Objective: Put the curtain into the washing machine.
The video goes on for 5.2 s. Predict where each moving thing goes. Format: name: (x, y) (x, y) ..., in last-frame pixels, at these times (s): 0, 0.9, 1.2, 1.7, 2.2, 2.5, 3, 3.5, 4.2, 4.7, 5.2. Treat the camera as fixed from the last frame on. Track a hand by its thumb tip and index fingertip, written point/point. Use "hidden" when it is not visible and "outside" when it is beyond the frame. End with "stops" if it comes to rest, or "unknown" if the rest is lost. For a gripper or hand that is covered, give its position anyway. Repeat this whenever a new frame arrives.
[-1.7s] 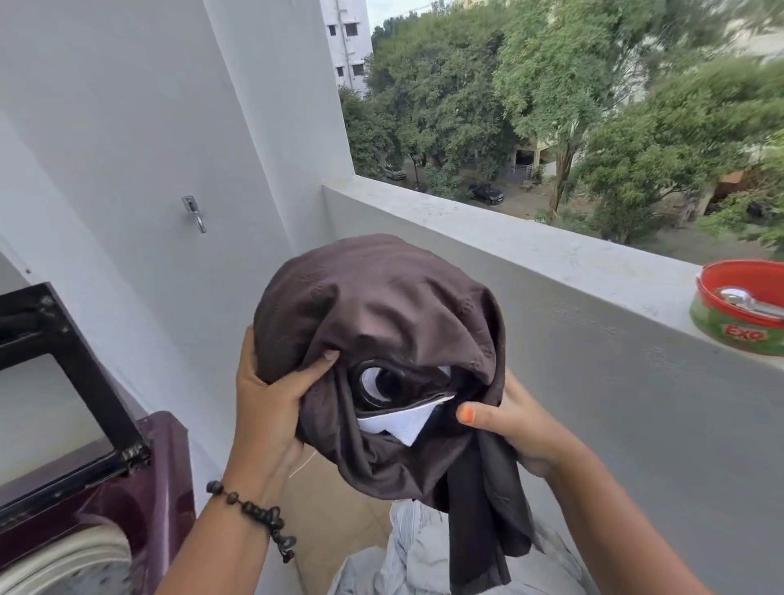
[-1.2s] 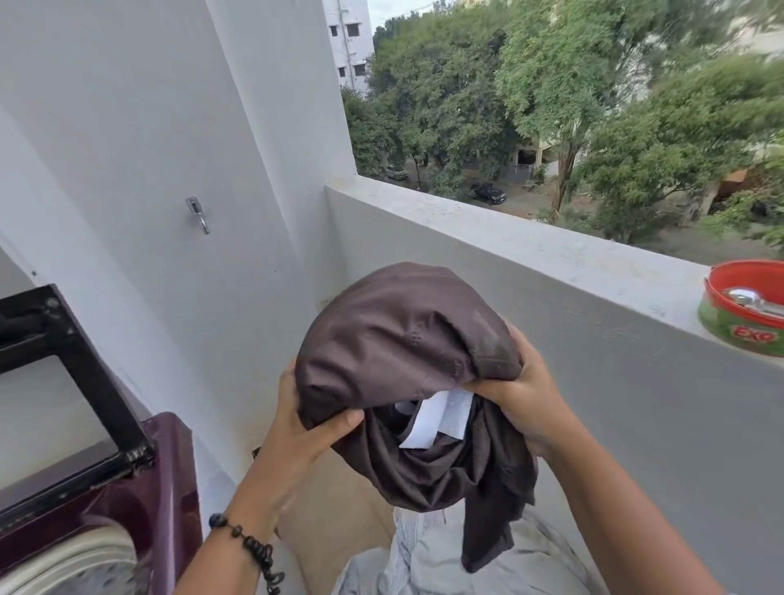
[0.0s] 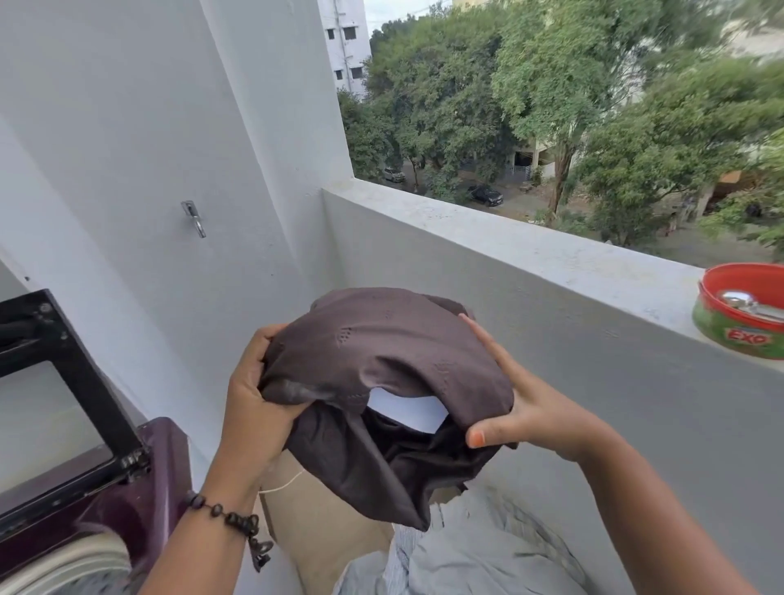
dark brown curtain: (386, 393) (423, 413) (424, 429) (408, 423) (346, 466) (203, 517) outside outside outside outside outside
left hand: (345, 393)/(314, 335) (404, 502)/(342, 328) (411, 459)/(390, 366) (363, 430)/(336, 369) (298, 498)/(296, 392) (160, 560)/(195, 432) outside outside outside outside outside
right hand: (467, 446)/(459, 314) (450, 408)/(417, 355) (423, 426)/(404, 360) (466, 440)/(481, 319) (392, 456)/(397, 404) (273, 501)/(305, 434) (47, 579)/(125, 510) outside/(11, 584) outside outside outside

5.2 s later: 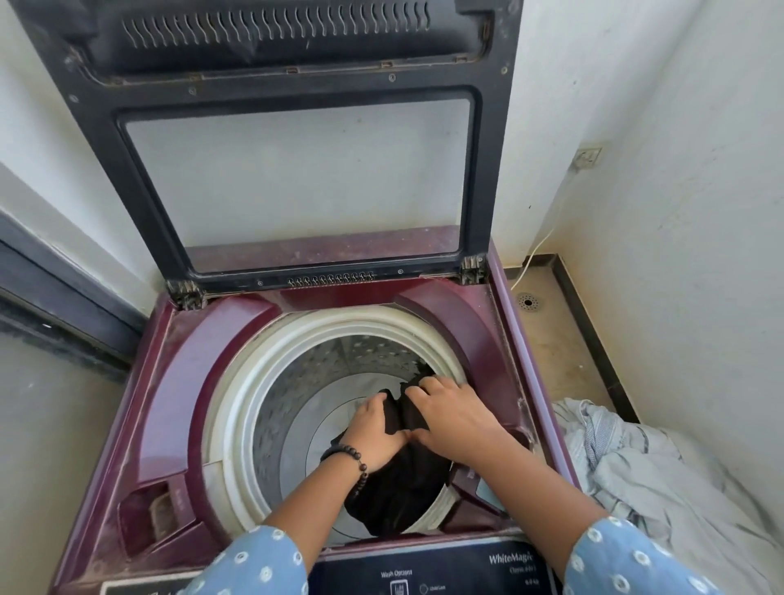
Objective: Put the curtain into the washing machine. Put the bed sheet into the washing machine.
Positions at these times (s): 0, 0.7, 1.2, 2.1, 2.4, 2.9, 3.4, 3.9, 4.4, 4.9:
dark brown curtain: (398, 472) (448, 480) (448, 480) hidden hidden hidden hidden hidden hidden hidden
pale grey patterned bed sheet: (662, 491) (662, 491) (662, 491) (662, 491) (662, 491) (662, 491) (687, 510) outside outside outside
left hand: (415, 431)/(386, 396) (459, 404)/(415, 336) (637, 440)/(624, 347) (724, 538)/(729, 474) (671, 516)/(671, 466) (628, 522)/(630, 480) (634, 522)/(636, 480) outside/(783, 541) outside outside
right hand: (407, 429)/(411, 391) (460, 415)/(481, 348) (627, 440)/(667, 389) (717, 565)/(748, 538) (671, 537)/(687, 512) (627, 528)/(628, 514) (658, 517)/(651, 517) outside outside outside

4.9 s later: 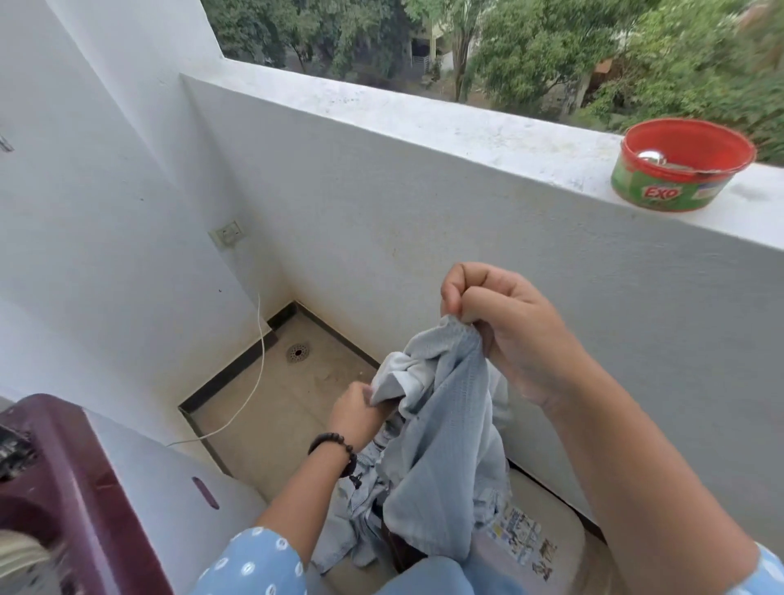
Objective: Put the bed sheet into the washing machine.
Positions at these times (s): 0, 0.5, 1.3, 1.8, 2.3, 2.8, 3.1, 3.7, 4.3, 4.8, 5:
pale grey patterned bed sheet: (435, 454) (428, 456) (442, 437) (438, 456) (438, 441) (453, 416) (436, 449) (453, 399) (438, 446) (441, 411) (447, 386)
left hand: (398, 394)/(382, 406) (383, 318)/(370, 322) (387, 377)/(375, 393) (395, 320)/(379, 329) (401, 339)/(394, 336) (337, 374)/(341, 395) (411, 325)/(416, 320) (309, 371)/(322, 385) (407, 311)/(406, 303) (364, 332)/(370, 348) (325, 351)/(335, 364)
right hand: (458, 321)/(455, 319) (406, 366)/(403, 305) (464, 294)/(449, 312) (425, 367)/(422, 279) (438, 287)/(432, 309) (508, 226)/(492, 251) (419, 356)/(407, 294) (532, 214)/(538, 224) (418, 330)/(416, 250) (480, 220)/(482, 250) (548, 166)/(556, 184)

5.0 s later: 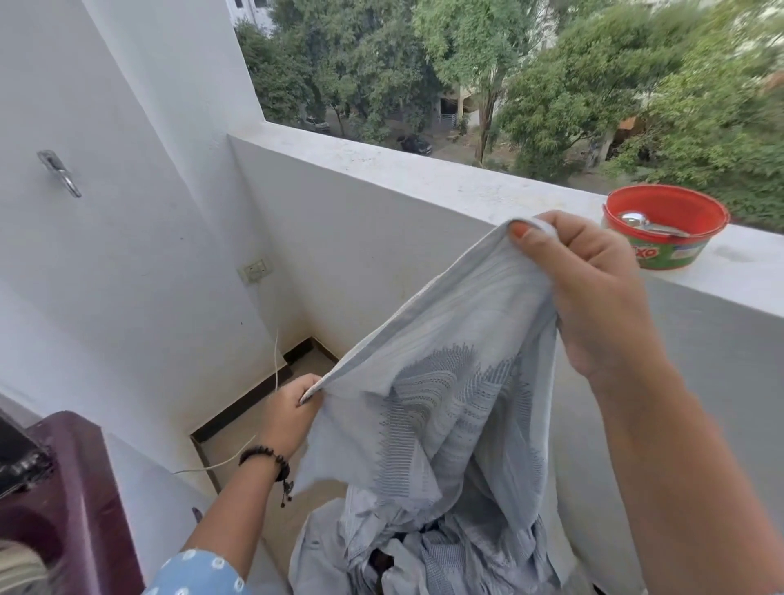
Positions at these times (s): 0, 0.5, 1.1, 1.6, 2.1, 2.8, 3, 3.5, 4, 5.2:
pale grey patterned bed sheet: (441, 429) (425, 476) (441, 480) (446, 492) (455, 494) (423, 458) (378, 473) (375, 463) (305, 480) (279, 457)
left hand: (324, 386)/(331, 399) (351, 362)/(358, 354) (420, 412)/(416, 407) (444, 335)/(452, 330) (442, 373)/(434, 354) (420, 346)/(437, 338) (419, 336)/(414, 322) (349, 414)/(355, 425) (312, 349)/(328, 349) (289, 304)/(311, 299)
right hand: (509, 229)/(513, 246) (440, 344)/(450, 279) (444, 285)/(426, 301) (492, 296)/(456, 297) (454, 309)/(454, 349) (512, 271)/(461, 287) (368, 350)/(364, 318) (376, 326)/(350, 327) (298, 391)/(327, 314) (270, 397)/(281, 365)

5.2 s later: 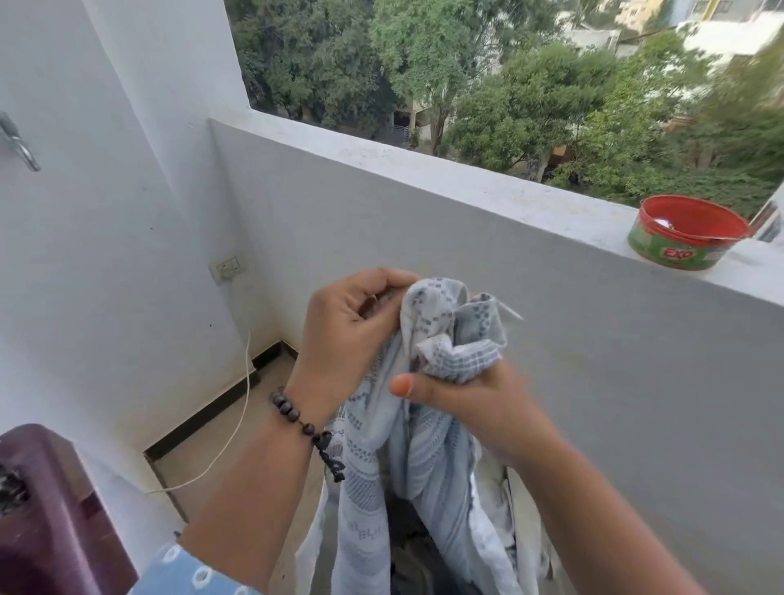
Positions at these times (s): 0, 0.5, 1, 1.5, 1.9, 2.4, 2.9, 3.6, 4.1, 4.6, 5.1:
pale grey patterned bed sheet: (416, 454) (461, 427) (437, 416) (436, 456) (471, 424) (439, 470) (468, 455) (447, 487) (485, 452) (461, 458) (469, 500)
left hand: (418, 291)/(429, 287) (416, 395)/(410, 394) (398, 306)/(400, 300) (418, 328)/(417, 323) (368, 387)/(367, 398) (449, 320)/(460, 327) (419, 411)/(409, 399) (450, 334)/(452, 325) (433, 418)/(428, 385) (405, 292)/(436, 307) (561, 367)/(509, 293)
right hand: (395, 390)/(398, 356) (480, 310)/(477, 276) (492, 303)/(489, 277) (418, 348)/(420, 331) (532, 302)/(527, 266) (442, 384)/(447, 325) (503, 346)/(501, 318) (432, 396)/(430, 360) (530, 331)/(535, 291) (466, 356)/(482, 313) (597, 326)/(521, 253)

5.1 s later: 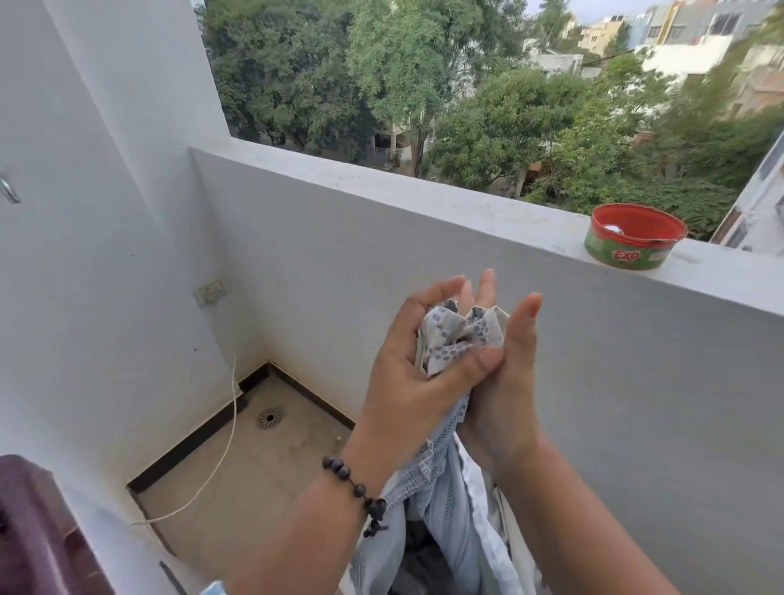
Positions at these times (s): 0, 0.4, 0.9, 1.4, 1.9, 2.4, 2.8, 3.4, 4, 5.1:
pale grey patterned bed sheet: (435, 478) (442, 477) (429, 464) (426, 443) (435, 436) (411, 400) (448, 387) (393, 368) (436, 415) (432, 343)
left hand: (509, 351)/(466, 291) (475, 333)/(458, 320) (409, 301)/(395, 293) (412, 306)/(394, 295) (407, 406)/(430, 275) (398, 340)/(408, 262) (392, 313)/(398, 276) (334, 286)/(375, 279) (439, 395)/(356, 229) (344, 232)/(333, 224)
right hand: (525, 308)/(478, 256) (511, 329)/(478, 249) (380, 424)/(446, 293) (403, 413)/(399, 400) (402, 394)/(399, 369) (411, 401)/(395, 357) (447, 340)/(437, 308) (378, 369)/(388, 321) (410, 377)/(401, 338) (455, 288)/(438, 257)

